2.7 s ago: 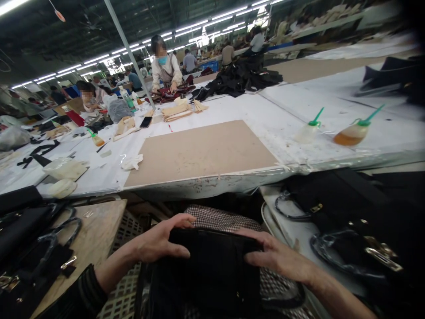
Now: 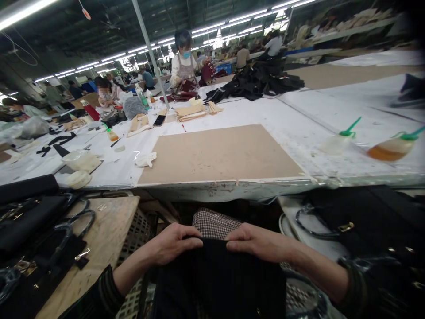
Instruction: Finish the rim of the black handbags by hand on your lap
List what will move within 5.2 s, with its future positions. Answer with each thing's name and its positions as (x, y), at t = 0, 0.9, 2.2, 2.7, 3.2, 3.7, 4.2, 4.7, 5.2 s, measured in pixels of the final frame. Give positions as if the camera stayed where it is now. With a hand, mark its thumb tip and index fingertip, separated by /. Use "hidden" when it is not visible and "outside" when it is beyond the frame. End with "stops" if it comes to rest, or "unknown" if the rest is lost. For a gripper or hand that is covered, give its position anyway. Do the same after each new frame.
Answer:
black handbag with gold hardware: (219, 279) (220, 283) (220, 285) (226, 284) (230, 283) (233, 286) (228, 279) (232, 284) (233, 287)
left hand: (202, 244)/(205, 248) (203, 248)/(199, 241) (197, 242)/(195, 247) (203, 245)/(199, 252) (205, 242)/(199, 250) (211, 245)/(206, 252) (206, 244)/(201, 252) (210, 244)/(204, 251) (211, 243)/(206, 249)

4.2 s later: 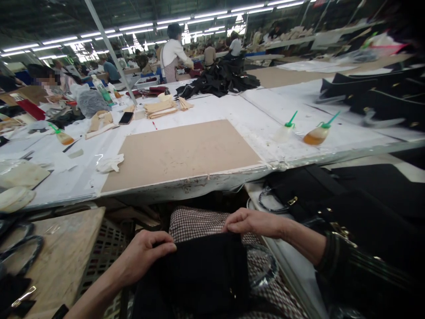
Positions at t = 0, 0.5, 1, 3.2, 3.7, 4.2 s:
black handbag with gold hardware: (198, 276) (202, 279) (203, 283) (194, 262) (196, 284) (176, 282)
left hand: (176, 246)/(173, 255) (180, 245)/(176, 253) (181, 244)/(177, 251) (162, 299)/(166, 286) (174, 293)/(176, 291) (147, 283)/(154, 271)
right hand: (230, 232)/(226, 239) (202, 237)/(208, 239) (196, 244)/(197, 247) (212, 230)/(209, 230) (195, 237)/(190, 232) (176, 231)/(182, 233)

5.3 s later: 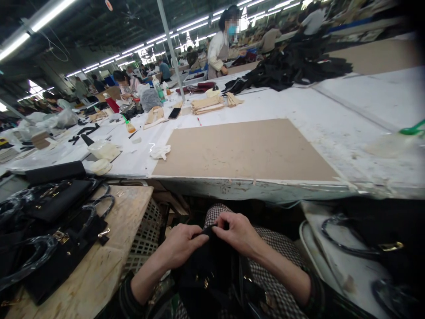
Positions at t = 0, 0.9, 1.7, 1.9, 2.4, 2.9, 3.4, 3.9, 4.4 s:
black handbag with gold hardware: (209, 270) (213, 264) (216, 266) (218, 265) (209, 263) (242, 288) (245, 283) (248, 284) (248, 285)
left hand: (207, 236)/(201, 249) (208, 235)/(197, 243) (224, 229)/(225, 231) (223, 226)/(220, 231) (225, 238)/(225, 229) (201, 257)/(208, 249) (230, 252)/(228, 242) (237, 246)/(231, 247) (238, 252)/(232, 253)
right hand: (217, 227)/(221, 233) (228, 224)/(231, 229) (230, 225)/(235, 231) (232, 226)/(235, 229) (230, 284)/(235, 227) (296, 287)/(269, 246) (278, 266)/(268, 243) (269, 262)/(273, 258) (274, 265)/(275, 265)

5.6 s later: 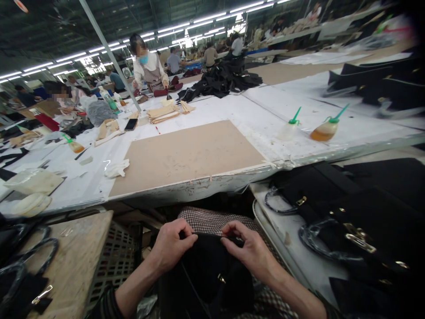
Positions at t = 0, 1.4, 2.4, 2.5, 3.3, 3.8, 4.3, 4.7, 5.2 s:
black handbag with gold hardware: (206, 275) (212, 276) (212, 282) (214, 282) (213, 282) (215, 286) (212, 279) (156, 194) (215, 285)
left hand: (194, 236)/(189, 241) (198, 239)/(192, 243) (198, 240)/(191, 244) (199, 241)/(192, 245) (198, 238)/(192, 243) (201, 243)/(193, 247) (198, 240)/(191, 245) (199, 240)/(192, 244) (198, 246)/(190, 252)
right hand: (225, 239)/(223, 235) (236, 238)/(227, 239) (231, 245)/(234, 248) (230, 245)/(233, 249) (220, 248)/(241, 252) (234, 253)/(244, 258) (243, 234)/(254, 247) (245, 222)/(251, 227) (243, 251)/(242, 260)

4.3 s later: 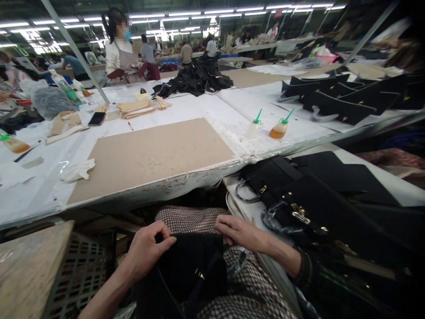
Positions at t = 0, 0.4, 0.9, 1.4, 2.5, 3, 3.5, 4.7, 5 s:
black handbag with gold hardware: (186, 273) (126, 195) (188, 277) (186, 292) (192, 291) (190, 296) (188, 290) (180, 285) (180, 282)
left hand: (173, 237)/(166, 243) (174, 237)/(167, 242) (172, 243)/(164, 251) (164, 264)/(159, 273) (167, 269)/(163, 278) (165, 270)/(160, 278) (168, 262)/(162, 270) (170, 248)/(163, 255) (170, 245)/(162, 251)
right hand: (215, 224)/(224, 234) (217, 213)/(222, 216) (215, 239)/(213, 248) (225, 276)/(222, 268) (230, 269)/(234, 272) (218, 260)/(227, 274) (221, 254)/(225, 262) (180, 247)/(183, 250) (181, 244)/(184, 248)

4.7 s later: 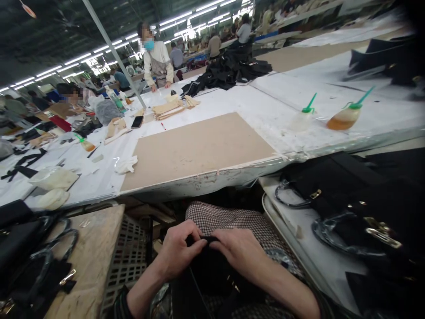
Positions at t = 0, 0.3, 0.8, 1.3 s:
black handbag with gold hardware: (216, 279) (215, 276) (215, 271) (231, 277)
left hand: (205, 241)/(199, 247) (205, 239)/(197, 243) (186, 247)/(186, 241) (203, 241)/(205, 244)
right hand: (214, 243)/(217, 246) (214, 240)/(218, 245) (216, 234)/(217, 237) (218, 241)/(208, 234)

